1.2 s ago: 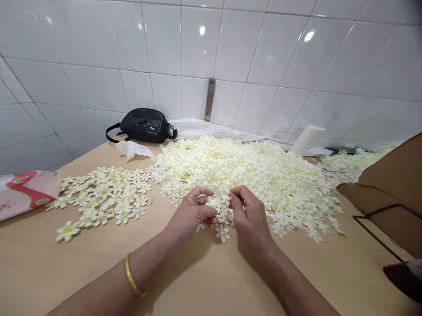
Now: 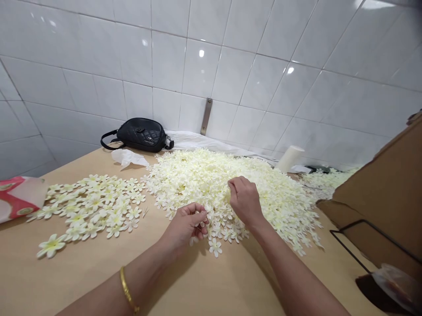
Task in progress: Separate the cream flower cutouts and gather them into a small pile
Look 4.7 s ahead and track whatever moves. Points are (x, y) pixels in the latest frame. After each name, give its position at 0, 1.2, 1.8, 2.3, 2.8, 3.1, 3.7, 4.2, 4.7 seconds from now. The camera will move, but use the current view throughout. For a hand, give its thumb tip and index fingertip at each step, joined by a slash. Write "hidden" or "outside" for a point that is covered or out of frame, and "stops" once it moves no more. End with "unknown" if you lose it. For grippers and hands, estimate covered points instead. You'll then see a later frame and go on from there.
small stack of cream flower cutouts: (209, 213) (211, 214) (209, 223) (229, 259) (238, 281) (241, 281) (244, 285) (235, 285) (239, 284)
left hand: (213, 212)/(205, 215) (212, 211)/(209, 215) (210, 204)/(218, 213) (237, 251)/(234, 237) (225, 192)/(228, 192) (231, 182)/(233, 187) (225, 210)/(224, 213) outside outside
right hand: (232, 185)/(229, 189) (227, 185)/(228, 194) (221, 219)/(213, 215) (235, 260)/(226, 253) (241, 281)/(235, 271) (245, 279)/(238, 270) (271, 287)/(257, 269) (268, 315)/(247, 285) (263, 307)/(246, 284)

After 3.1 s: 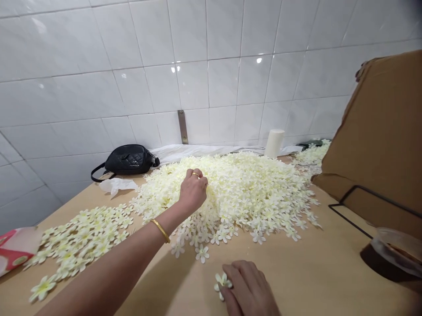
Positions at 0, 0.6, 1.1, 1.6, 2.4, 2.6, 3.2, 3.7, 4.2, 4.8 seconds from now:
small stack of cream flower cutouts: (222, 284) (224, 289) (221, 290) (224, 288) (206, 233) (188, 225) (188, 224) (191, 228) (188, 226) (188, 223)
left hand: (205, 185)/(210, 190) (197, 216)/(200, 218) outside outside (203, 235)/(205, 233) (189, 220)/(190, 231) (182, 217)/(184, 228) (185, 225)/(185, 230) (182, 219)/(184, 228) (184, 228)/(179, 227)
right hand: (227, 282)/(222, 273) (250, 284)/(238, 269) outside/(226, 288) (242, 308)/(225, 286) (216, 235)/(208, 236) (198, 216)/(192, 217) (190, 226)/(185, 228) (195, 227)/(188, 231) (192, 226)/(188, 236) (191, 219)/(192, 229)

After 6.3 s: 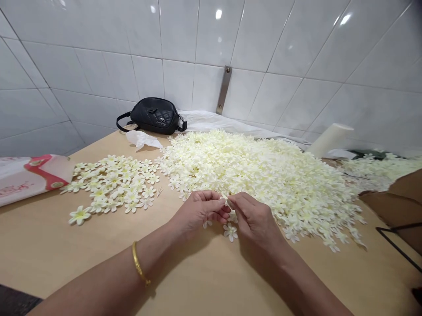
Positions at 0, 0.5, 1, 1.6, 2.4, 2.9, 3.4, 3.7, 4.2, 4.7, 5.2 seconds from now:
small stack of cream flower cutouts: (226, 201) (226, 202) (223, 197) (219, 196) (226, 199) (221, 190) (217, 196) (220, 194) (226, 203) stops
left hand: (229, 202)/(225, 206) (228, 207)/(221, 205) (222, 201)/(216, 198) (222, 202)/(217, 201) (224, 198)/(221, 202) (219, 190)/(214, 195) (219, 193)/(217, 199) (221, 193)/(218, 200) (227, 200)/(222, 203) stops
right hand: (237, 207)/(229, 213) (233, 203)/(230, 215) (273, 168)/(265, 173) (232, 202)/(221, 198) (235, 196)/(233, 204) (263, 160)/(257, 160) (229, 203)/(220, 198) (231, 202)/(224, 197) (234, 203)/(226, 210) (232, 203)/(229, 215) (228, 200)/(224, 211)

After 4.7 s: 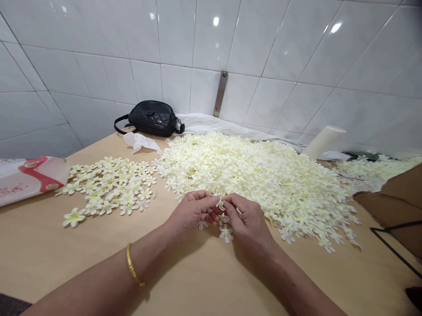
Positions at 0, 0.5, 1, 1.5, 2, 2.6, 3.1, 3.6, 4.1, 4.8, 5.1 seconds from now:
small stack of cream flower cutouts: (221, 204) (219, 203) (218, 199) (213, 197) (217, 196) (216, 198) (219, 201) (222, 204) (219, 198) (214, 195) (216, 200)
left hand: (221, 200)/(216, 206) (220, 201)/(214, 205) (218, 202)/(211, 204) (213, 196)/(208, 199) (216, 194)/(211, 199) (217, 195)/(211, 202) (217, 197)/(218, 206) (223, 204)/(219, 206) (215, 200)/(212, 201) (212, 197)/(208, 199) (217, 202)/(214, 203)
right hand: (227, 204)/(224, 216) (222, 201)/(219, 212) (226, 199)/(224, 210) (249, 169)/(245, 165) (226, 194)/(221, 202) (248, 176)/(241, 177) (229, 207)/(219, 210) (228, 203)/(223, 212) (241, 191)/(238, 198) (235, 193)/(228, 188) (225, 203)/(215, 202)

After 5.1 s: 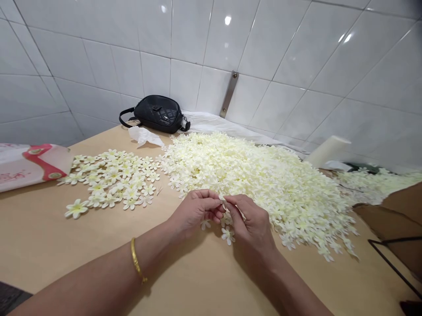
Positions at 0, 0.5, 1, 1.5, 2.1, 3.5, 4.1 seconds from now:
small stack of cream flower cutouts: (222, 201) (227, 202) (223, 200) (225, 197) (221, 203) (221, 205) (228, 208)
right hand: (231, 205)/(221, 203) (231, 204)/(226, 213) (275, 165)/(270, 171) (270, 161)/(268, 162) (230, 206)/(219, 202) (229, 209)/(217, 205) (234, 208)/(224, 209)

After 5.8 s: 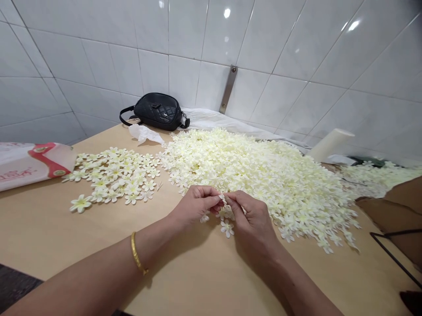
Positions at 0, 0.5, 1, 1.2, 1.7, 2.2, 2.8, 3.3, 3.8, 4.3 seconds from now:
small stack of cream flower cutouts: (222, 198) (222, 198) (239, 187) (244, 184) (248, 180) (237, 191) (224, 197) (225, 196) (228, 199) (220, 190)
single cream flower cutout: hidden hidden (223, 192) (223, 190) (234, 221) (226, 241) stops
left hand: (226, 200)/(224, 206) (225, 198)/(224, 205) (222, 193)/(221, 200) (220, 193)/(219, 200) (230, 220)/(231, 226) (232, 201)/(228, 200) (226, 193)/(221, 207) (224, 187)/(223, 205) (228, 199)/(225, 208) (221, 183)/(219, 201)
right hand: (231, 201)/(220, 203) (230, 200)/(224, 208) (245, 189)/(240, 192) (251, 186)/(246, 187) (254, 185)/(251, 183) (245, 192)/(241, 192) (228, 198)/(222, 205) (237, 204)/(226, 201) (236, 193)/(233, 201) (252, 177)/(250, 185)

